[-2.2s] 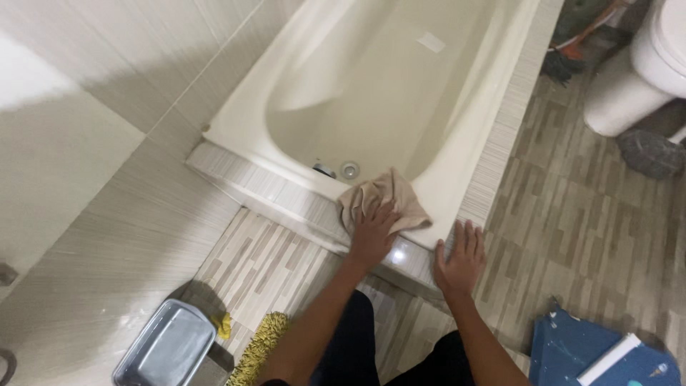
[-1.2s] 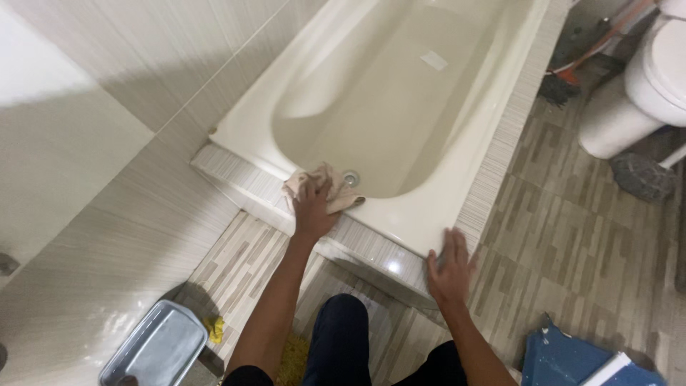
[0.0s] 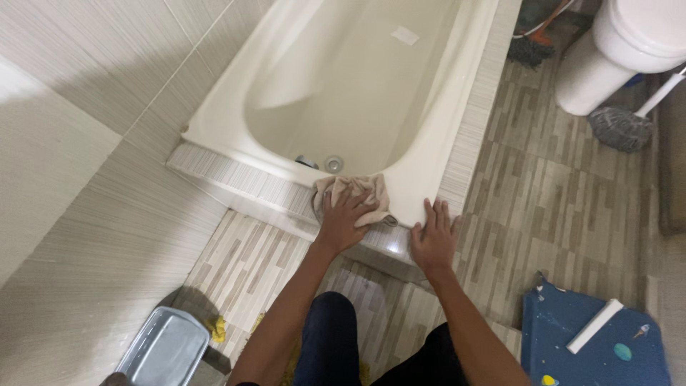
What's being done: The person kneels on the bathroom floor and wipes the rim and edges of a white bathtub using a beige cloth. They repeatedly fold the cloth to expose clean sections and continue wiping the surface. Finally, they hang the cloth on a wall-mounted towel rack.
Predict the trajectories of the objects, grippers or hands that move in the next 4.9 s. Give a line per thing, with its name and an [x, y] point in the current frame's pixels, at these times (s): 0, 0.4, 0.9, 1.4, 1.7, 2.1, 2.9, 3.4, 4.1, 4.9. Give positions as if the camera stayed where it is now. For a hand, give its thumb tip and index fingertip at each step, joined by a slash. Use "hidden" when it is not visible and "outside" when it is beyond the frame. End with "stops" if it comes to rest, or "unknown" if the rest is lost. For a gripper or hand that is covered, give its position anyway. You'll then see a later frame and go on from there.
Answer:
beige cloth: [353, 199] [376, 191] [391, 181] [326, 181] [356, 187] [354, 191] [371, 191] [351, 189] [396, 174] [311, 177]
left hand: [368, 226]/[376, 206] [395, 214]/[402, 192] [410, 200]/[414, 180] [351, 195]/[343, 177] [381, 202]/[373, 184] [368, 216]/[367, 191] [382, 216]/[386, 196] [377, 199]/[365, 184] [416, 193]/[420, 171] [330, 195]/[325, 178]

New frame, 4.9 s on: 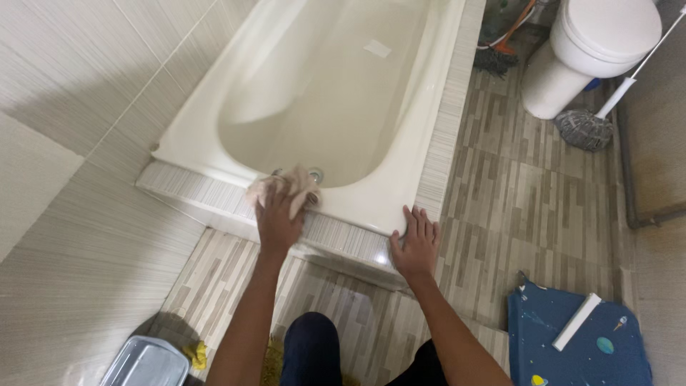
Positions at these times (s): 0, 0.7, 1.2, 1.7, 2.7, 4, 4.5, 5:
beige cloth: [284, 192] [325, 201] [379, 175] [363, 197] [334, 205] [344, 200] [373, 183] [392, 168]
left hand: [305, 209]/[299, 192] [349, 220]/[347, 201] [397, 197]/[401, 175] [379, 221]/[382, 202] [359, 231]/[354, 205] [367, 224]/[358, 203] [398, 198]/[397, 172] [413, 182]/[412, 160]

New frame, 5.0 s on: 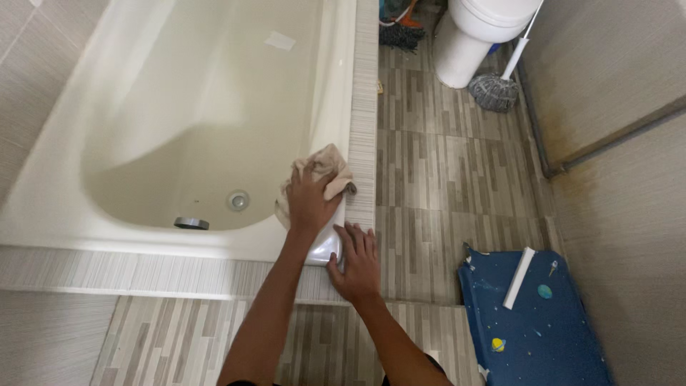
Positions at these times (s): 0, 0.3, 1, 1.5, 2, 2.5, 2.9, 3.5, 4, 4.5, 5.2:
beige cloth: [316, 184] [293, 222] [311, 202] [208, 236] [276, 245] [270, 238] [296, 214] [311, 190] [315, 188] [317, 183] [214, 242]
left hand: [342, 195]/[336, 171] [322, 242]/[316, 217] [335, 214]/[330, 191] [247, 233]/[224, 223] [305, 265]/[295, 235] [306, 249]/[292, 224] [326, 222]/[322, 198] [333, 203]/[332, 178] [338, 198]/[339, 173] [338, 200]/[336, 174] [256, 224]/[230, 217]

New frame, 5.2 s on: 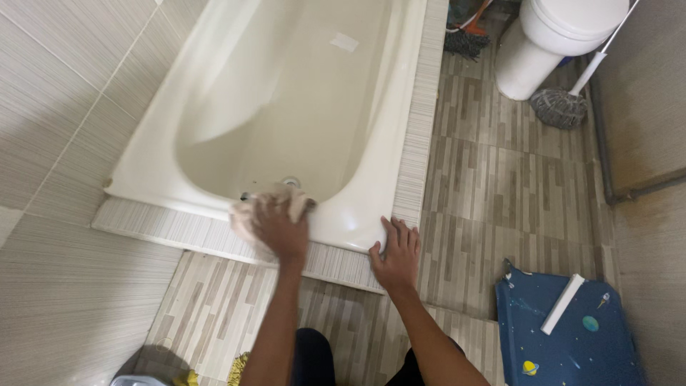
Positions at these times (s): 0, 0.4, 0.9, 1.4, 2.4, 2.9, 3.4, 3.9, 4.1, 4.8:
beige cloth: [270, 218] [318, 238] [269, 227] [246, 222] [359, 182] [373, 188] [382, 179] [367, 220] [355, 236] [437, 299]
left hand: [308, 207]/[286, 198] [334, 267]/[337, 239] [304, 221]/[283, 207] [274, 241]/[253, 216] [383, 196]/[382, 172] [394, 213]/[406, 189] [407, 203]/[412, 178] [395, 237]/[390, 212] [374, 247]/[362, 220] [398, 233]/[385, 199]
right hand: [377, 243]/[385, 219] [377, 246]/[385, 221] [378, 244]/[386, 220] [377, 242]/[385, 217] [374, 244]/[384, 218] [370, 244]/[384, 223] [373, 246]/[386, 223] [377, 248]/[388, 227] [374, 254]/[390, 224] [459, 315]/[446, 278]

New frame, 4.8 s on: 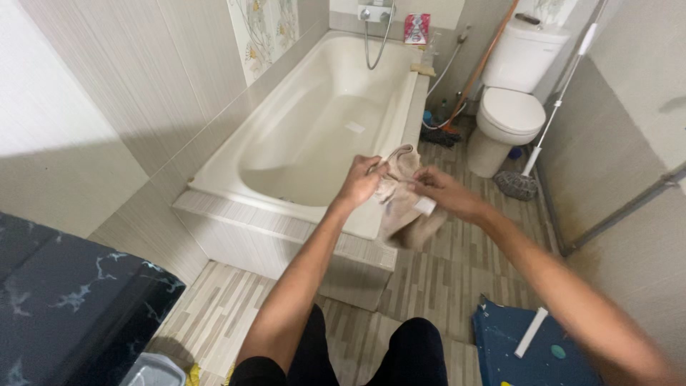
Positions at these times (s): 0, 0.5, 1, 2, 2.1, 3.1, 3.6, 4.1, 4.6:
beige cloth: [407, 200] [418, 198] [406, 226] [366, 207] [364, 202] [375, 203] [395, 185] [360, 231] [409, 170]
left hand: [388, 165]/[383, 158] [357, 175]/[357, 166] [366, 159]/[371, 158] [363, 157]/[360, 156] [357, 145]/[352, 147] [275, 121]/[269, 134] [374, 154]/[387, 137] [390, 145]/[375, 130] [366, 161]/[353, 146]
right hand: [413, 185]/[411, 184] [473, 158]/[460, 149] [410, 166]/[405, 140] [384, 163]/[382, 163] [378, 170]/[380, 164] [470, 147]/[456, 145] [417, 136]/[406, 133] [384, 178]/[382, 145] [456, 116]/[450, 110]

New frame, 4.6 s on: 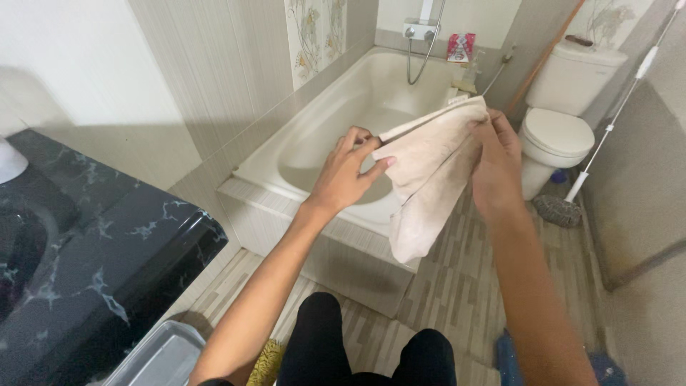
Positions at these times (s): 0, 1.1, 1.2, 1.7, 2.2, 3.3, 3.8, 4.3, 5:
beige cloth: [431, 172] [394, 183] [383, 177] [413, 193] [385, 187] [399, 168] [402, 173] [405, 174] [389, 175]
left hand: [392, 162]/[380, 148] [338, 104]/[323, 93] [337, 106]/[320, 96] [371, 140]/[374, 115] [360, 143]/[366, 129] [360, 153]/[358, 136] [368, 157]/[359, 136] [375, 172]/[376, 149] [353, 122]/[351, 107]
right hand: [478, 124]/[473, 118] [427, 177]/[425, 135] [410, 202]/[412, 147] [448, 142]/[475, 95] [432, 163]/[437, 148] [432, 160]/[444, 121] [458, 138]/[455, 119] [442, 155]/[455, 119] [421, 178]/[419, 165]

